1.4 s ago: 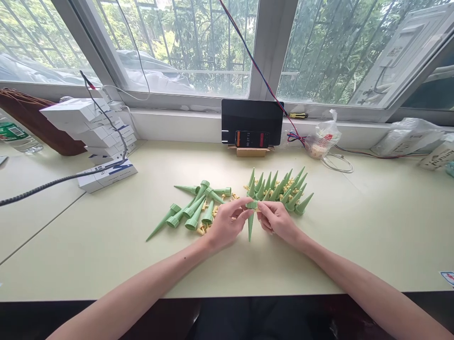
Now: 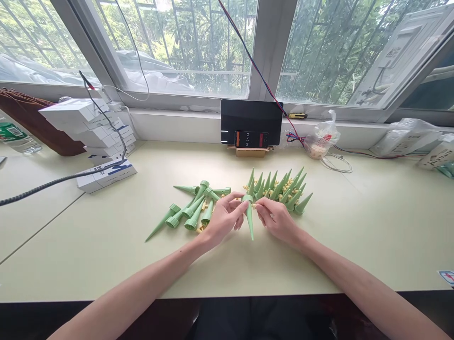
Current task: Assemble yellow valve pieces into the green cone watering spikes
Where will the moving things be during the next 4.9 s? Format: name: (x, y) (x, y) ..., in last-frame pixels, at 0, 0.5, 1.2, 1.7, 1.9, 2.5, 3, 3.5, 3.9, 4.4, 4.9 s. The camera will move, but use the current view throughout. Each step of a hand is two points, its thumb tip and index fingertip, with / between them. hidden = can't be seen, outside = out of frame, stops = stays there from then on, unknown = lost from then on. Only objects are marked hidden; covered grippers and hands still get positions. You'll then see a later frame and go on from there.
left hand: (250, 202)/(249, 199) (252, 206)/(251, 201) (253, 210)/(257, 207) (251, 202)/(249, 200) (250, 201)/(247, 200) (251, 202)/(249, 203) (252, 206)/(250, 203) (253, 211)/(253, 206) (253, 212)/(254, 207) (251, 204)/(250, 202) (252, 204)/(250, 206)

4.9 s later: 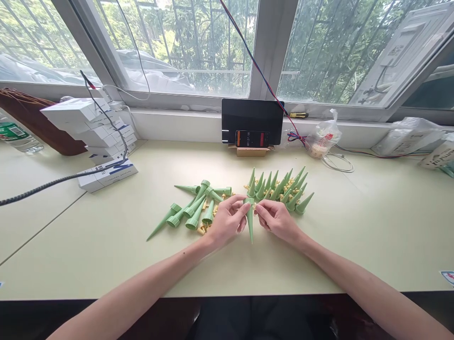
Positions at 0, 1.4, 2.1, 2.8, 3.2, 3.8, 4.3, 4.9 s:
left hand: (253, 204)/(251, 205) (252, 203)/(250, 206) (251, 203)/(247, 210) (252, 206)/(252, 203) (252, 206)/(252, 203) (252, 202)/(249, 206) (253, 201)/(249, 215) (254, 203)/(253, 219)

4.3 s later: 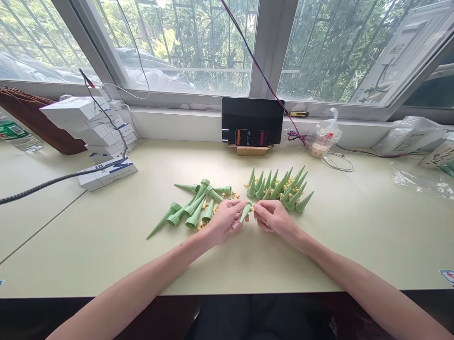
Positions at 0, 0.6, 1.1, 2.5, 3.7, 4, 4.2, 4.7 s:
left hand: (253, 200)/(248, 214) (253, 202)/(253, 218) (252, 202)/(251, 218) (245, 203)/(248, 204) (232, 190)/(227, 204) (232, 194)/(237, 192) (233, 195)/(237, 199) (232, 195)/(235, 198)

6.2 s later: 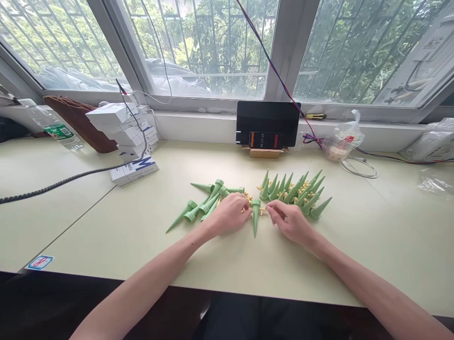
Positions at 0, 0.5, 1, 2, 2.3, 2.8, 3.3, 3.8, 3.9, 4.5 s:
small yellow valve plug: hidden (259, 208) (263, 210) (264, 206) (265, 208) (272, 204) (275, 205) (271, 207) (267, 209) (266, 209)
left hand: (252, 210)/(246, 216) (258, 208)/(256, 210) (265, 216)/(263, 217) (261, 207)/(260, 215) (262, 207)/(259, 217) (260, 204)/(253, 215) (260, 207)/(251, 218) (259, 209)/(261, 202) (259, 210)/(261, 201) (258, 210)/(258, 206)
right hand: (269, 209)/(269, 216) (269, 210)/(265, 212) (267, 212)/(264, 219) (267, 211)/(265, 210) (268, 211)/(266, 209) (276, 201)/(272, 208) (278, 200)/(275, 209) (274, 202)/(272, 211) (271, 205)/(269, 213) (269, 208)/(266, 213)

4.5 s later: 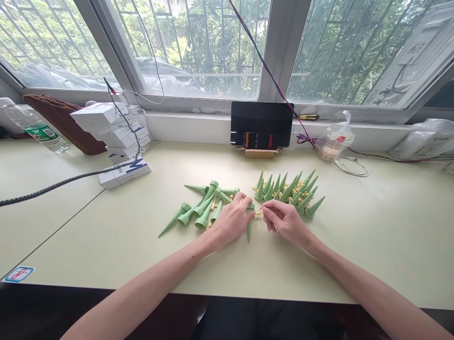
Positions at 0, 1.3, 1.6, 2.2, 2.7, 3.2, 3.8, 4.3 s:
green cone watering spike: (250, 219) (250, 209) (251, 211) stops
yellow valve body: (258, 214) (255, 198) (257, 202) (257, 201) (260, 204) stops
small yellow valve plug: (262, 211) (267, 200) (266, 200) (264, 202) stops
left hand: (253, 212)/(254, 208) (249, 193)/(246, 195) (252, 197)/(248, 200) (253, 197)/(249, 204) (258, 200)/(254, 206) (259, 204)/(255, 205) (260, 204)/(254, 202) (260, 205)/(260, 196)
right hand: (264, 210)/(261, 214) (274, 203)/(269, 203) (274, 203)/(270, 203) (272, 203)/(268, 204) (269, 208)/(267, 206) stops

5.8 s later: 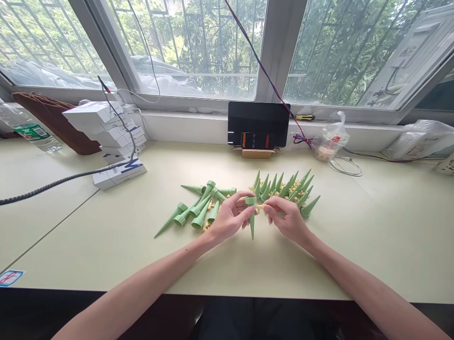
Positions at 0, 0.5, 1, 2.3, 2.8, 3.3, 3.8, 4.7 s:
right hand: (266, 207)/(265, 212) (264, 208)/(261, 210) (263, 209)/(261, 216) (262, 211)/(261, 210) (264, 210)/(267, 222) (262, 212)/(260, 212) (265, 208)/(266, 222) (264, 211)/(272, 222)

